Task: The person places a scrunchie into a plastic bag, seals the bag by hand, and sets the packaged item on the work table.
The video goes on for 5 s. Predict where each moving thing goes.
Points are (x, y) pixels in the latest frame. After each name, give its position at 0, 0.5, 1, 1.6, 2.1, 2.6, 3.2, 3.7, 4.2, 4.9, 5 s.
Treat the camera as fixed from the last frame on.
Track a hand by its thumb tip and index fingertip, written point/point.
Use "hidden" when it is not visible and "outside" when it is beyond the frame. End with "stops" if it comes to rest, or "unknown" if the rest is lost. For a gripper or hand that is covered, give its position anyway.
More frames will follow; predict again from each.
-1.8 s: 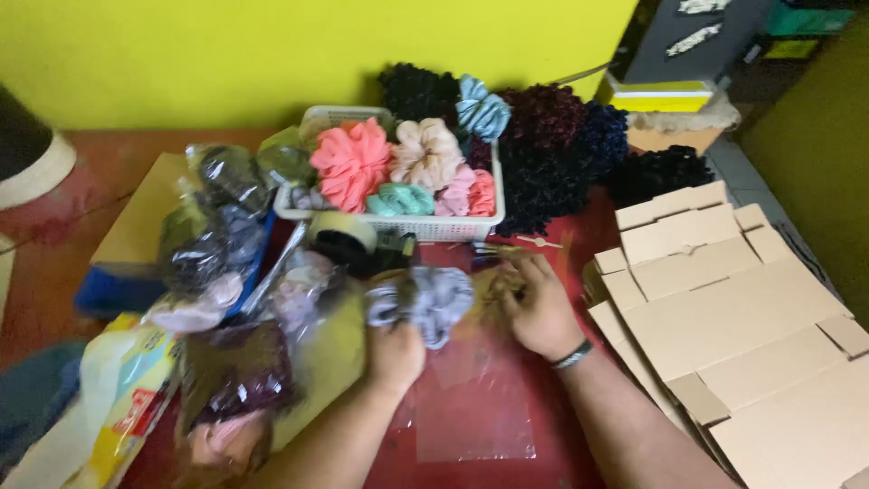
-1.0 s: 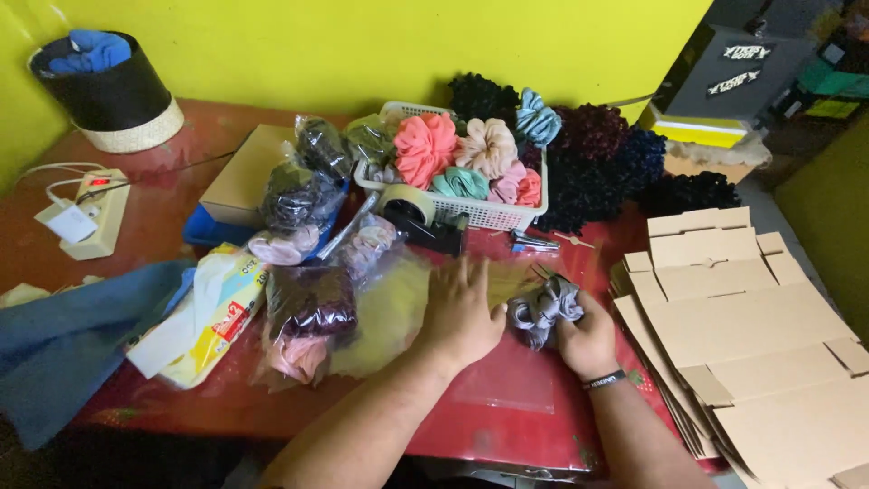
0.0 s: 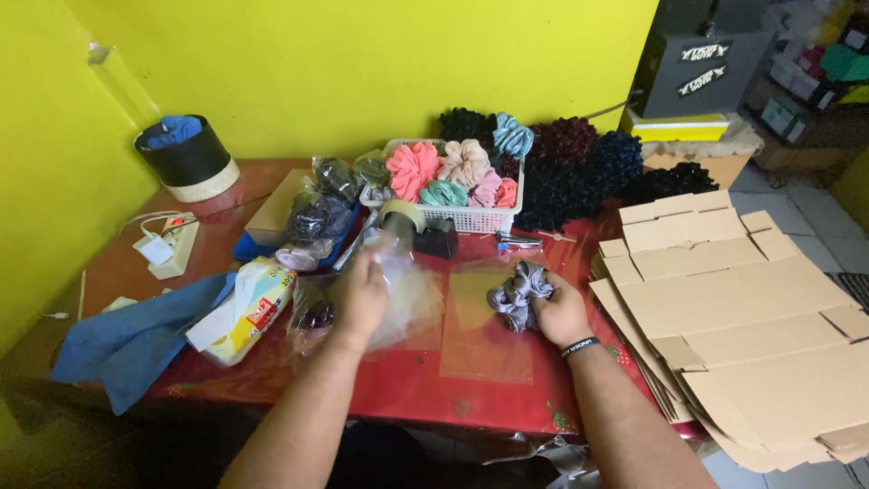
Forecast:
grey satin scrunchie: (519, 295) (524, 297) (522, 299) (505, 320) (513, 308) (492, 305) (492, 305) (492, 305) (492, 305) (473, 328) (487, 325)
clear plastic bag: (398, 288) (399, 301) (403, 306) (402, 305) (365, 284) (397, 270) (475, 276) (460, 266) (456, 272) (477, 286) (471, 281)
left hand: (383, 264)/(386, 260) (426, 323)/(410, 287) (385, 331)/(383, 313) (395, 344)/(389, 318) (340, 273)/(349, 263) (415, 255)/(405, 250) (482, 328)/(483, 290) (478, 302)/(472, 284) (443, 270)/(444, 267) (481, 315)/(481, 309) (488, 320)/(478, 301)
right hand: (538, 293)/(532, 283) (538, 295)/(532, 288) (537, 296)/(532, 289) (511, 313)/(502, 306) (526, 307)/(510, 294) (537, 302)/(539, 267) (507, 296)/(512, 304) (480, 288)/(481, 299) (465, 327)/(477, 284) (468, 315)/(464, 313) (492, 321)/(481, 311)

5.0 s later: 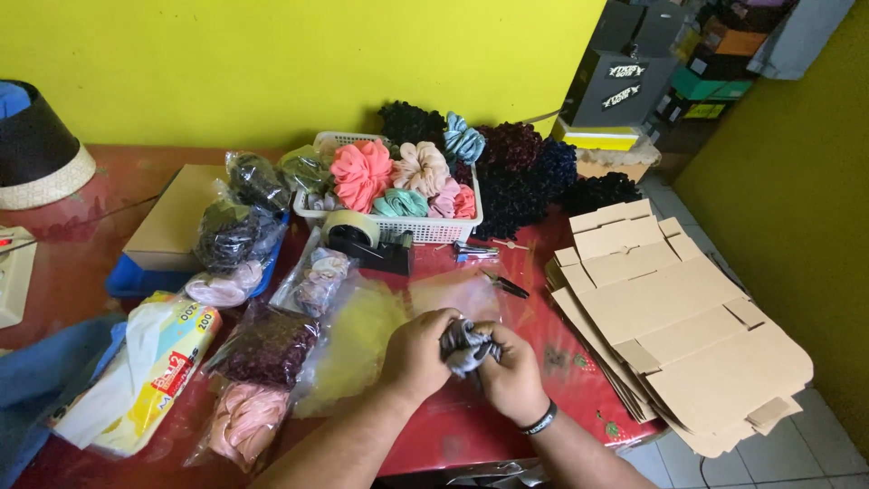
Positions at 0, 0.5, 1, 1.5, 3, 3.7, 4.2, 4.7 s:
grey satin scrunchie: (466, 349) (482, 335) (458, 316) (467, 344) hidden (500, 480) (495, 454) (497, 453)
clear plastic bag: (455, 307) (460, 306) (459, 306) (469, 338) outside (512, 478) (504, 444) (501, 447)
left hand: (475, 349)/(461, 327) (469, 343)/(481, 322) (473, 348)/(490, 329) (500, 401)/(491, 334) outside/(550, 483) outside/(508, 445) (506, 479)/(491, 419) (451, 408)/(460, 410)
right hand: (478, 348)/(467, 338) (489, 330)/(484, 325) (472, 341)/(464, 310) (493, 356)/(498, 366) outside outside/(628, 450) (542, 471)/(535, 391) (550, 395)/(547, 405)

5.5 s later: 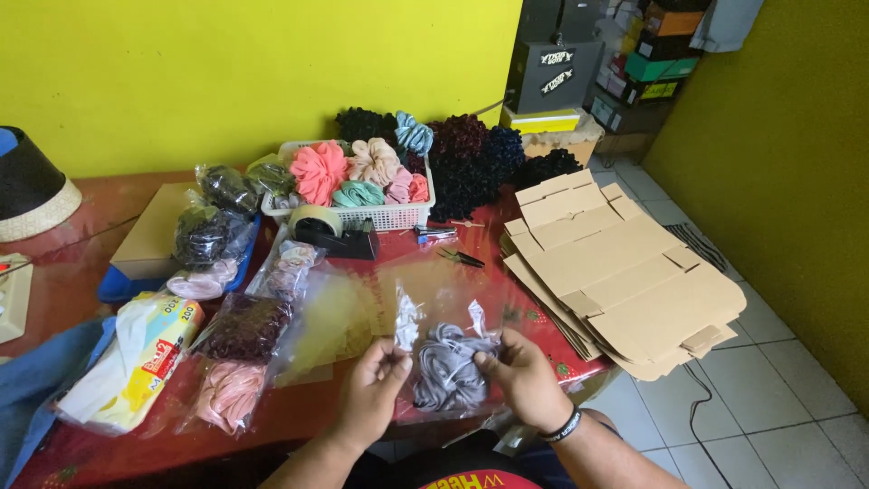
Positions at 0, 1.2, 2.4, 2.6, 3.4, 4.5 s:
grey satin scrunchie: (451, 368) (443, 366) (453, 405) (461, 409) (447, 386) (419, 340)
clear plastic bag: (445, 350) (437, 336) (448, 385) (457, 390) (447, 373) (422, 317)
left hand: (408, 362)/(408, 361) (458, 407)/(446, 330) (438, 405)/(439, 377) (442, 407)/(447, 383) (412, 353)/(417, 351) (388, 300)/(386, 297)
right hand: (475, 356)/(477, 351) (446, 373)/(430, 350) (539, 318)/(533, 258) (517, 326)/(523, 291) (478, 332)/(481, 351) (406, 373)/(403, 328)

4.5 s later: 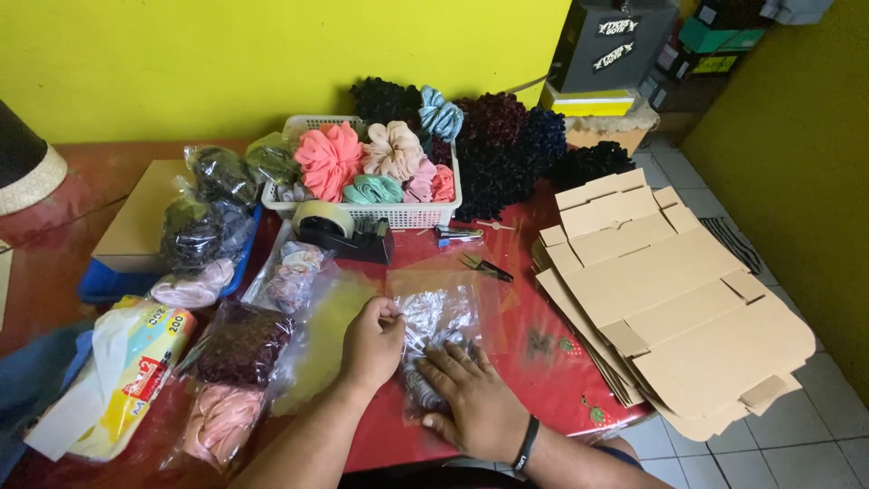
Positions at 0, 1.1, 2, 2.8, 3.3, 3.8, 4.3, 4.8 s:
grey satin scrunchie: (434, 374) (442, 383) (455, 391) (437, 387) (446, 373) (448, 372) (447, 379) (451, 386)
clear plastic bag: (440, 346) (442, 364) (452, 370) (436, 366) (444, 355) (449, 355) (447, 362) (451, 374)
left hand: (401, 320)/(399, 316) (421, 351)/(421, 325) (442, 380)/(439, 341) (431, 344)/(410, 330) (442, 349)/(439, 335) (437, 345)/(440, 338) (423, 343)/(419, 324) (438, 347)/(446, 326)
right hand: (418, 419)/(417, 361) (462, 370)/(452, 349) (467, 335)/(468, 311) (459, 333)/(461, 313) (459, 323)/(460, 317) (457, 328)/(459, 319) (467, 332)/(468, 315) (467, 334)/(459, 309)

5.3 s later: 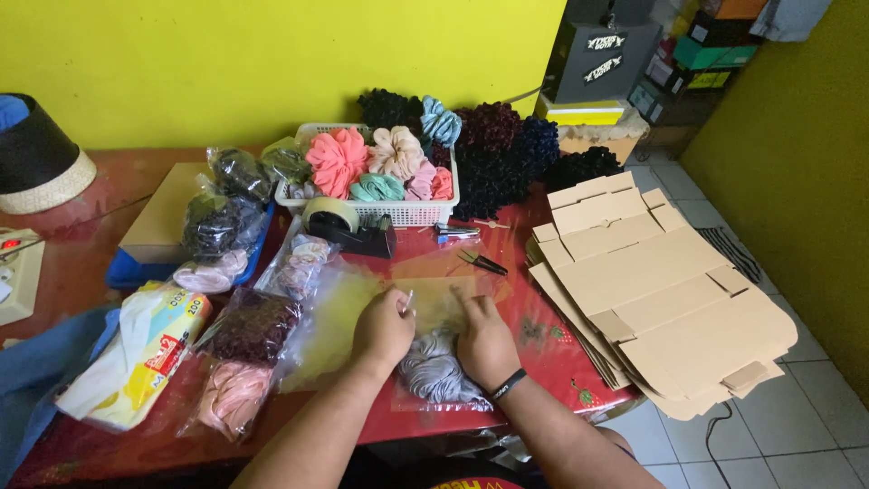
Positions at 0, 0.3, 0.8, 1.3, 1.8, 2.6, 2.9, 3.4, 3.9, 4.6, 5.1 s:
grey satin scrunchie: (439, 368) (442, 371) (445, 374) (446, 383) (444, 386) (441, 385) (439, 384) (449, 377) (452, 377) (442, 380) (453, 387)
clear plastic bag: (440, 352) (442, 360) (445, 363) (446, 372) (444, 376) (441, 377) (441, 377) (450, 370) (452, 370) (442, 375) (453, 384)
left hand: (411, 314)/(407, 306) (429, 330)/(431, 325) (436, 339)/(440, 335) (431, 328)/(436, 329) (429, 340)/(426, 328) (447, 344)/(441, 327) (438, 338)/(437, 327) (439, 333)/(438, 323) (439, 331)/(439, 324) (428, 361)/(431, 335) (458, 386)/(455, 359)
right hand: (468, 331)/(458, 293) (469, 332)/(449, 312) (458, 328)/(447, 327) (453, 329)/(451, 332) (454, 337)/(449, 321) (453, 335)/(447, 332) (448, 335)/(447, 337) (455, 324)/(448, 317) (445, 327)/(444, 318) (458, 353)/(451, 360) (472, 349)/(465, 355)

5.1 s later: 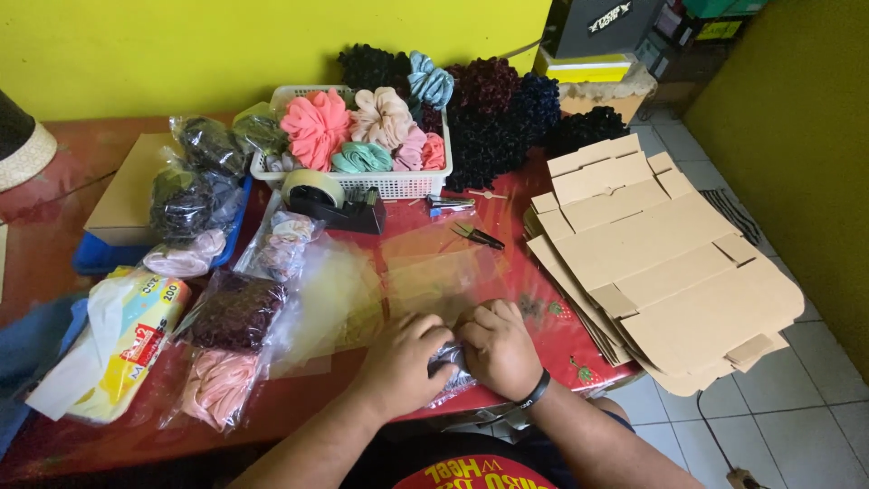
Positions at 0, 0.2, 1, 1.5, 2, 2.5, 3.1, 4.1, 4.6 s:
grey satin scrunchie: (448, 369) (455, 367) (447, 369) (449, 370) (456, 399) (434, 403) (443, 388) (449, 404) (450, 408)
clear plastic bag: (448, 367) (455, 361) (447, 367) (449, 370) (458, 393) (436, 386) (443, 373) (449, 398) (450, 404)
left hand: (454, 368)/(450, 340) (445, 359)/(447, 340) (458, 346)/(445, 352) (448, 379)/(457, 347) (451, 408)/(447, 385) (421, 334)/(426, 336) (429, 332)/(426, 323) (433, 368)/(443, 345) (442, 361)/(446, 350)
right hand: (468, 330)/(460, 337) (457, 370)/(453, 334) (472, 368)/(459, 346) (465, 389)/(447, 355) (460, 362)/(468, 329) (438, 380)/(449, 318) (449, 335)/(449, 308) (452, 360)/(451, 366) (458, 366)/(447, 379)

